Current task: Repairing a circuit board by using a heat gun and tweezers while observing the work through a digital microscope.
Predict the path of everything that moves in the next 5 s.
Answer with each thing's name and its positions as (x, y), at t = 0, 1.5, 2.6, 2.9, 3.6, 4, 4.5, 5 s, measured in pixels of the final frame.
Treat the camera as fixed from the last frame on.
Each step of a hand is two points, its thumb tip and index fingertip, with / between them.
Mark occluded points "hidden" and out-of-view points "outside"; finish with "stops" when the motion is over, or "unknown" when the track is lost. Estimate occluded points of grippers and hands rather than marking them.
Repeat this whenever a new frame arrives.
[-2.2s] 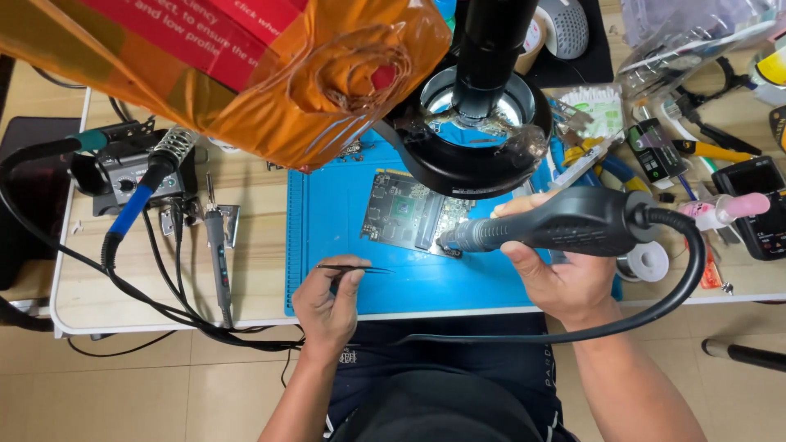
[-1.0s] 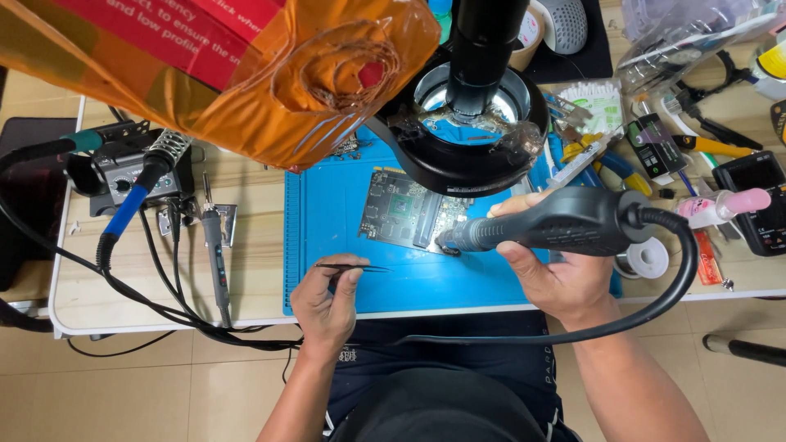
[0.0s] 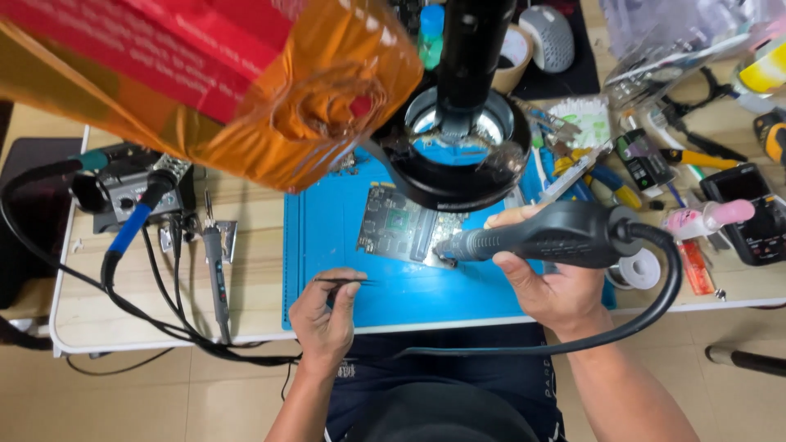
black hot air gun: (547, 236) (539, 232) (542, 232) (549, 233) (540, 230) stops
right hand: (490, 252)/(511, 207) (497, 255)/(495, 229) (497, 255)/(490, 231) (494, 251)/(511, 210) (487, 250)/(507, 203) (468, 253)/(492, 207) (467, 250)/(490, 209) (473, 251)/(494, 209)

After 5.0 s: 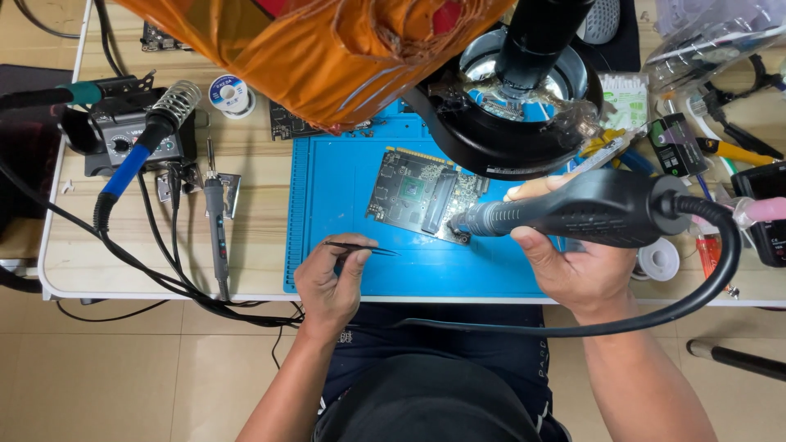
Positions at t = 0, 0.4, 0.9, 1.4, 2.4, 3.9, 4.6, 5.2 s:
right hand: (505, 225)/(533, 181) (500, 227)/(530, 186) (505, 230)/(535, 185) (500, 228)/(535, 179) (501, 230)/(533, 182) (501, 228)/(534, 182) (521, 235)/(523, 205) (520, 236)/(521, 206)

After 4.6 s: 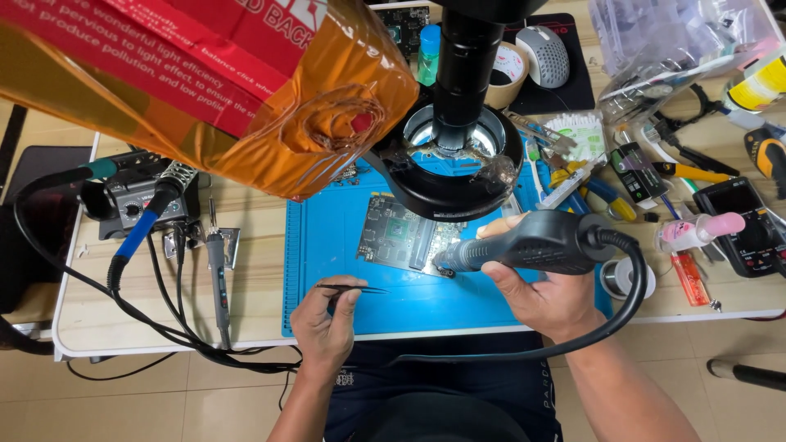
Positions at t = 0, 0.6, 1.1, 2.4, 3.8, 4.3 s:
right hand: (488, 267)/(488, 239) (486, 268)/(487, 240) (484, 265)/(484, 238) (470, 261)/(491, 220) (481, 257)/(502, 215) (488, 266)/(488, 238)

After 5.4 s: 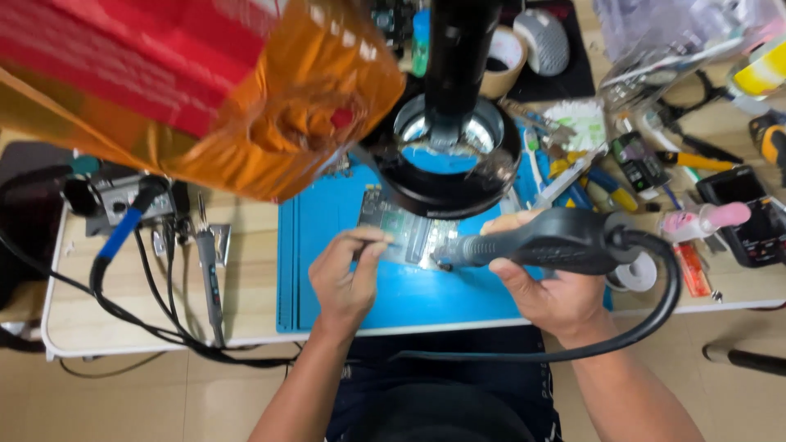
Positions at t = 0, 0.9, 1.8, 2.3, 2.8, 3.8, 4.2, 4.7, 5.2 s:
black hot air gun: (540, 242) (573, 255) (560, 260) (556, 261) (559, 262) (561, 264) (557, 257) (551, 259) (541, 256)
black tweezers: (372, 242) (408, 246) (410, 246) (410, 246) (409, 244) (408, 244) (408, 239) stops
left hand: (382, 235)/(385, 243) (413, 245)/(413, 247) (416, 245)/(416, 246) (418, 246)/(416, 247) (416, 244)/(416, 246) (416, 245)/(416, 245) (414, 239)/(413, 244) (414, 239)/(412, 247) (424, 240)/(416, 245)
right hand: (479, 261)/(504, 215) (512, 270)/(548, 227) (514, 274)/(510, 241) (508, 277)/(507, 243) (514, 276)/(510, 243) (514, 278)/(509, 242) (507, 271)/(504, 240) (497, 273)/(504, 238) (490, 267)/(512, 229)

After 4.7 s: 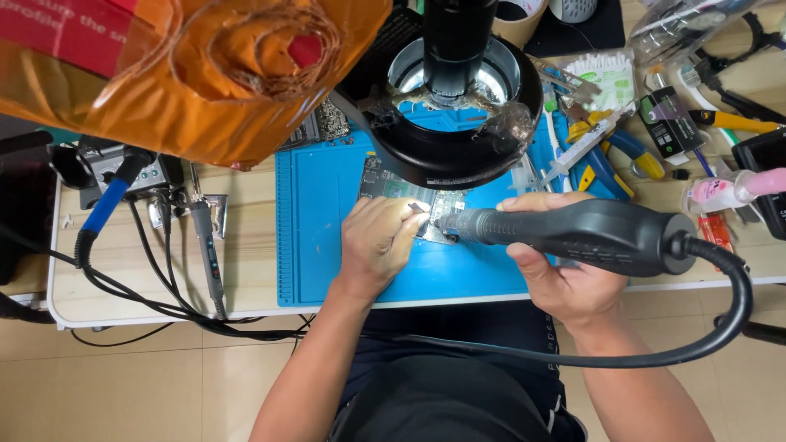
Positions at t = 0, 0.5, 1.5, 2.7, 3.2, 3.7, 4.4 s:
black hot air gun: (572, 232) (560, 229) (550, 226) stops
right hand: (511, 247)/(520, 209) (503, 241)/(530, 198) (504, 242)/(532, 195) (492, 244)/(522, 196) (496, 241)/(521, 198) (495, 242)/(521, 197) (499, 242)/(517, 204)

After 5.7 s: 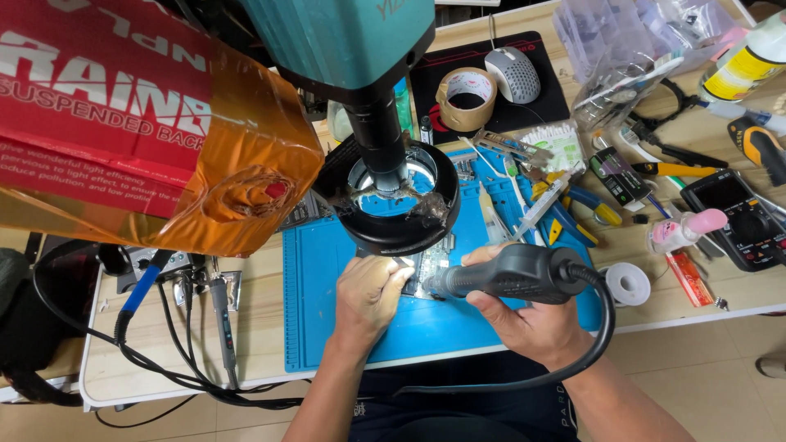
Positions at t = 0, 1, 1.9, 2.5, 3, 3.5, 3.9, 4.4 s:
right hand: (465, 292)/(481, 252) (470, 301)/(473, 268) stops

